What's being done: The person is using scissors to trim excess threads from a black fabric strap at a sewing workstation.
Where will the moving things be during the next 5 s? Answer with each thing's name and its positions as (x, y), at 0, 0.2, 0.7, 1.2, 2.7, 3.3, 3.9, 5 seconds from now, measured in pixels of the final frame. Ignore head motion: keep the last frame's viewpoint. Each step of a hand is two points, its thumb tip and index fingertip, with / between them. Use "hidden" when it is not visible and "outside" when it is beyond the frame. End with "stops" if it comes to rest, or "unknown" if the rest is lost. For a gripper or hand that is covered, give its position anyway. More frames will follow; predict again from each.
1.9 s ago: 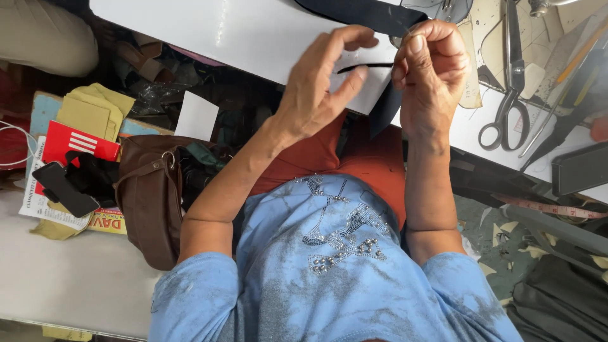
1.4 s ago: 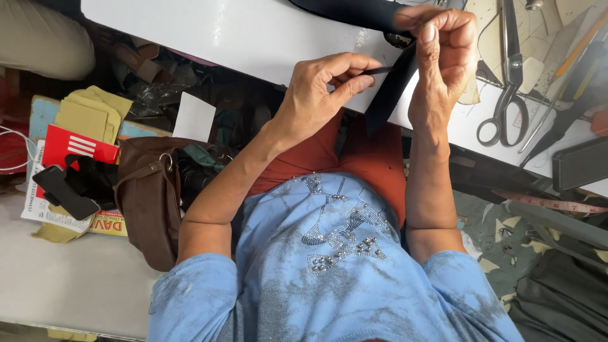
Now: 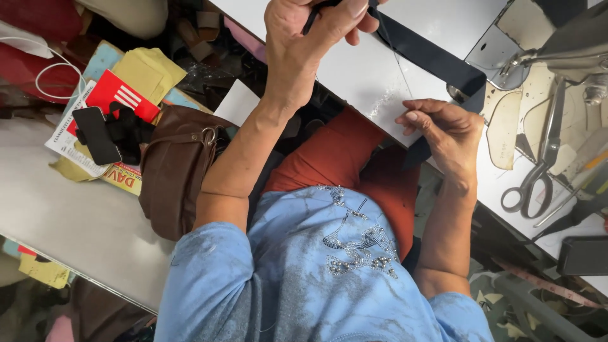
thin black fabric strap: (333, 3) (324, 6) (396, 38) (453, 81) (449, 83) (432, 89) (430, 89) (421, 76)
left hand: (362, 4)/(367, 1) (354, 8)/(356, 3) (419, 43)/(401, 42) (472, 88)/(453, 84) (473, 94)/(453, 86) (462, 104)/(453, 90) (457, 108)/(452, 79) (439, 101)/(430, 103)
right hand: (409, 113)/(409, 106) (434, 106)/(441, 109) (522, 147)/(538, 135) (483, 126)/(491, 121) (465, 114)/(476, 109) (453, 114)/(461, 113) (455, 118)/(459, 124) (438, 113)/(435, 118)

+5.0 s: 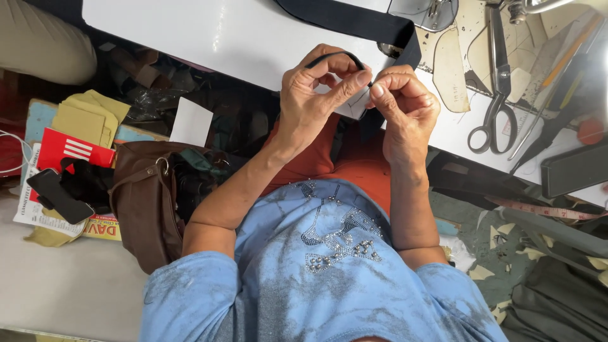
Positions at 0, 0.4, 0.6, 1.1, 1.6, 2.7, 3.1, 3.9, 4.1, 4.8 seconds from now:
thin black fabric strap: (344, 53) (349, 59) (350, 59) (348, 53) (348, 56) (352, 60) (357, 62) (365, 67) (356, 63) (318, 69)
left hand: (368, 76)/(362, 79) (368, 81)/(359, 89) (366, 81)/(360, 84) (360, 72)/(354, 80) (356, 75)/(346, 80) (357, 78)/(350, 82) (364, 80)/(357, 86) (369, 79)/(362, 83) (360, 69)/(348, 73) (303, 80)/(318, 67)
right hand: (374, 87)/(375, 91) (373, 87)/(376, 92) (375, 84)/(374, 86) (371, 87)/(373, 88) (362, 93)/(366, 94) (363, 85)/(368, 87) (368, 85)/(372, 90) (371, 92)/(374, 94) (424, 92)/(438, 77) (502, 137)/(519, 103)

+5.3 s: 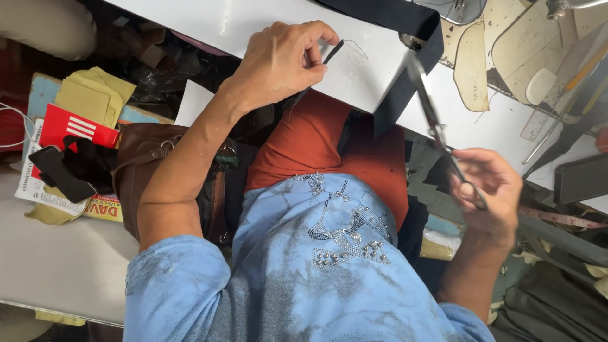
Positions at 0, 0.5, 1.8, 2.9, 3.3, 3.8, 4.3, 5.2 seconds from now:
thin black fabric strap: (329, 57) (329, 58) (337, 67) (342, 55) (391, 70) (393, 93) (389, 85) (388, 88)
large metal scissors: (437, 131) (389, 114) (386, 114) (515, 110) (528, 104) stops
left hand: (318, 67)/(333, 47) (315, 64)/(336, 48) (325, 71)/(343, 60) (349, 57)/(347, 45) (394, 69)/(389, 66) (394, 85)/(388, 84) (389, 89)/(382, 93) (389, 94)/(381, 96)
right hand: (458, 189)/(457, 154) (415, 165)/(413, 137) (403, 166)/(405, 134) (492, 143)/(517, 128) (462, 110)/(471, 95) (392, 101)/(396, 106) (389, 99)/(391, 103) (385, 101)/(389, 106)

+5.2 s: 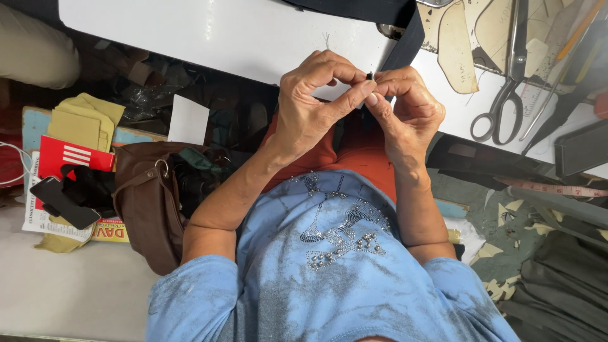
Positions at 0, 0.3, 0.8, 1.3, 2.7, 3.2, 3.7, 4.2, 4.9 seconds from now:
thin black fabric strap: (370, 80) (364, 78) (372, 84) (368, 86) (345, 60) (343, 67) (344, 85) (337, 88) (351, 94)
left hand: (370, 86)/(362, 89) (363, 82)/(358, 86) (369, 85)/(364, 92) (364, 89)/(369, 78) (317, 66)/(312, 59) (318, 74)/(315, 64) (319, 92)/(317, 88) (309, 96)/(308, 92) (327, 108)/(327, 103)
right hand: (368, 93)/(373, 97) (362, 99)/(368, 91) (366, 93)/(371, 98) (382, 73)/(385, 79) (461, 57)/(460, 63) (478, 59)/(478, 64) (483, 61)/(481, 68) (473, 60)/(471, 67) (495, 46)/(494, 53)

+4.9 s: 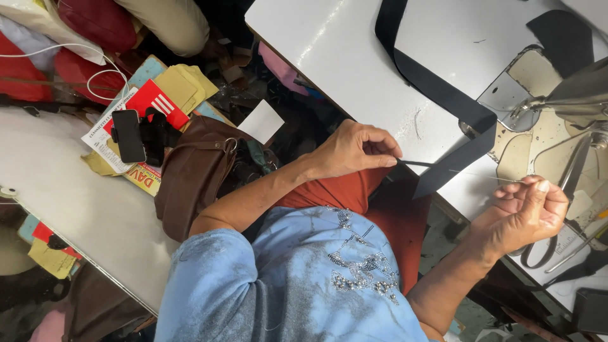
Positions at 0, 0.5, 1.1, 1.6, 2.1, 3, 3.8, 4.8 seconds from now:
thin black fabric strap: (416, 163) (431, 152) (422, 154) (421, 169) (422, 172) (446, 143) (440, 137) (442, 133)
left hand: (397, 163)/(399, 159) (429, 147)/(432, 148) (419, 144)/(426, 136) (414, 178)/(420, 163) (418, 159)/(420, 163) (422, 129)/(426, 126) (419, 124)/(422, 117) (424, 113)/(428, 109)
right hand: (546, 182)/(542, 187) (432, 154)/(445, 138) (423, 160)/(423, 161) (426, 182)/(424, 186) (425, 181)/(425, 179) (513, 161)/(503, 167) (492, 155)/(491, 166) (496, 155)/(487, 163)

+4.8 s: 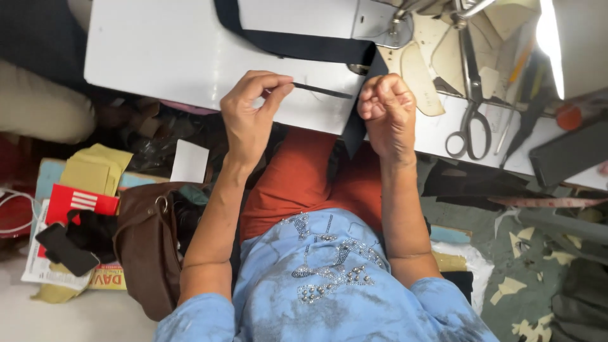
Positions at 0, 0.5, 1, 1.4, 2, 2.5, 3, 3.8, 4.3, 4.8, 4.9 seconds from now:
thin black fabric strap: (323, 90) (319, 84) (324, 95) (328, 97) (331, 101) (326, 104) (338, 104) (360, 104) (344, 105) (346, 110) (347, 111)
left hand: (290, 83)/(291, 78) (290, 74)/(287, 74) (295, 86)/(290, 86) (308, 97)/(305, 91) (306, 98)/(305, 93) (298, 104)/(297, 104) (288, 104)/(281, 87) (334, 118)/(337, 108) (314, 109)/(315, 105) (318, 117)/(319, 114) (320, 119)/(323, 115)
right hand: (382, 82)/(381, 93) (379, 84)/(378, 93) (380, 88)/(385, 98) (380, 90)/(383, 99) (387, 91)/(386, 103) (382, 93)/(389, 100) (399, 80)/(396, 89) (430, 83)/(422, 83) (413, 82)/(406, 88) (402, 90)/(405, 103) (406, 90)/(407, 104)

